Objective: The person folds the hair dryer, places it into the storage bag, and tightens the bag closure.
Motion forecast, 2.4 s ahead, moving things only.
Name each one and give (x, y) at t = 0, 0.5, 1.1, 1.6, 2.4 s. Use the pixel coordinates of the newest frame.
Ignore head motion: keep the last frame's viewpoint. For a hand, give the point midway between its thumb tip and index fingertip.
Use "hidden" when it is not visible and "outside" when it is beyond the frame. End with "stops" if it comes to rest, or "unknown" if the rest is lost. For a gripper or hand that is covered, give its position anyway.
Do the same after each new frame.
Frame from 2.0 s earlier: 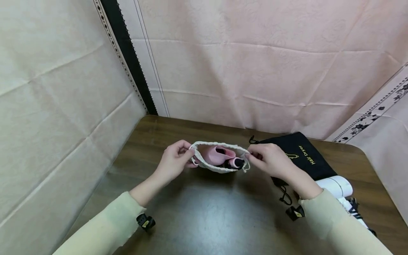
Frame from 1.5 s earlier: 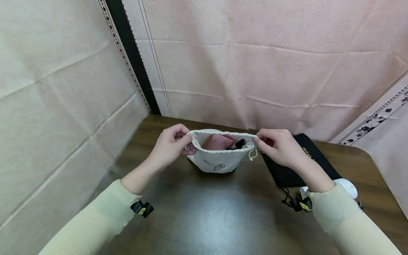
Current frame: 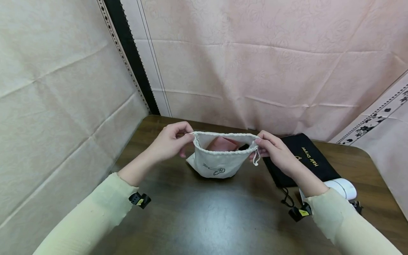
left hand: (192, 137) (190, 135) (180, 128) (163, 135) (145, 141)
right hand: (254, 144) (255, 146) (265, 151) (281, 150) (298, 152)

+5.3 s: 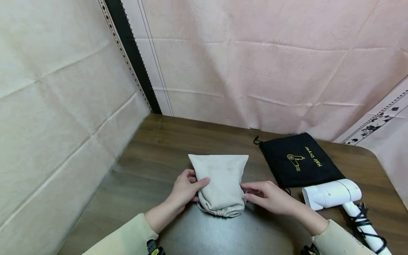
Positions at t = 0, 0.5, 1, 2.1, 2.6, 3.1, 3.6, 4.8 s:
beige drawstring bag: (219, 184) (220, 178) (213, 160) (204, 141) stops
left hand: (203, 177) (199, 172) (194, 152) (184, 135) (182, 141) (198, 158) (208, 166) (207, 167)
right hand: (240, 191) (246, 187) (249, 183) (258, 178) (275, 177) (309, 185) (340, 198) (356, 214)

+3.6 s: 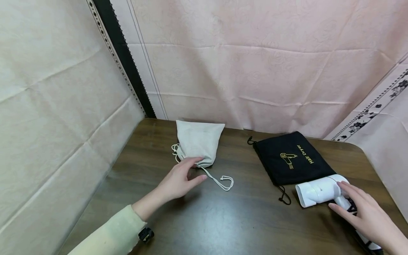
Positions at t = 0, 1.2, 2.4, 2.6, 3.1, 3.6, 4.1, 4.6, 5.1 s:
white folding hair dryer: (330, 192) (332, 193) (300, 181) (286, 178) (260, 173) (251, 174) (246, 174) (244, 177) (239, 178)
left hand: (203, 167) (203, 169) (210, 171) (212, 170) (220, 168) (233, 165) (232, 163) (234, 171) (231, 172)
right hand: (332, 193) (347, 208) (317, 191) (303, 183) (278, 173) (267, 172) (263, 172) (261, 173) (257, 174)

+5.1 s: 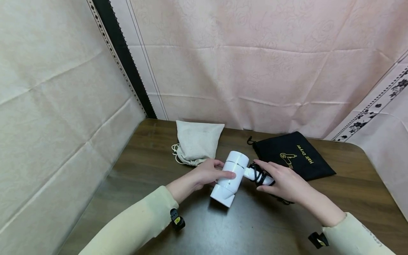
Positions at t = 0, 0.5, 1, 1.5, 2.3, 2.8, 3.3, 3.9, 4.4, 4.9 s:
white folding hair dryer: (237, 177) (234, 176) (233, 174) (232, 174) (233, 174) (236, 170) (238, 164) (239, 162) (236, 162) (232, 163)
left hand: (230, 172) (225, 172) (224, 170) (223, 169) (225, 170) (228, 168) (229, 160) (233, 155) (229, 155) (226, 155)
right hand: (255, 174) (266, 167) (262, 176) (262, 173) (260, 170) (260, 168) (259, 162) (255, 163) (251, 164) (250, 165)

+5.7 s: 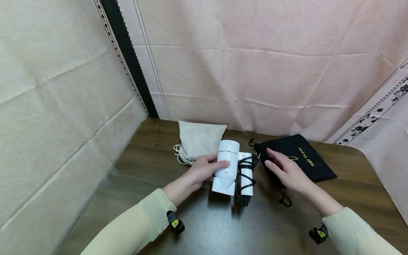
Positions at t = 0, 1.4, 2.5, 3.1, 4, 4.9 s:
white folding hair dryer: (233, 170) (234, 185) (234, 190) (233, 194) (244, 202) (242, 191)
black hair dryer bag: (296, 159) (295, 157) (265, 155) (246, 151) (249, 153) (253, 152)
left hand: (227, 161) (229, 176) (229, 180) (227, 183) (239, 189) (237, 180)
right hand: (265, 156) (272, 170) (268, 149) (255, 145) (261, 155) (262, 164)

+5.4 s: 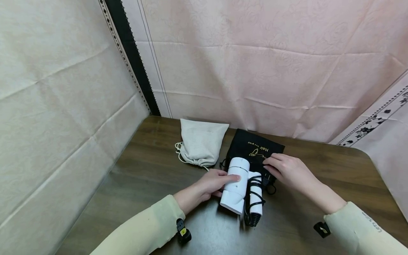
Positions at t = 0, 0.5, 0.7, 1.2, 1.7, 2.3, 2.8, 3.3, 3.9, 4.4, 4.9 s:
white folding hair dryer: (242, 189) (244, 197) (244, 198) (241, 189) (241, 186) (242, 182) (244, 180) (242, 184) (240, 186) (241, 186) (241, 182)
left hand: (237, 179) (239, 186) (239, 185) (237, 178) (236, 175) (236, 171) (235, 167) (233, 167) (231, 179) (233, 181) (234, 175)

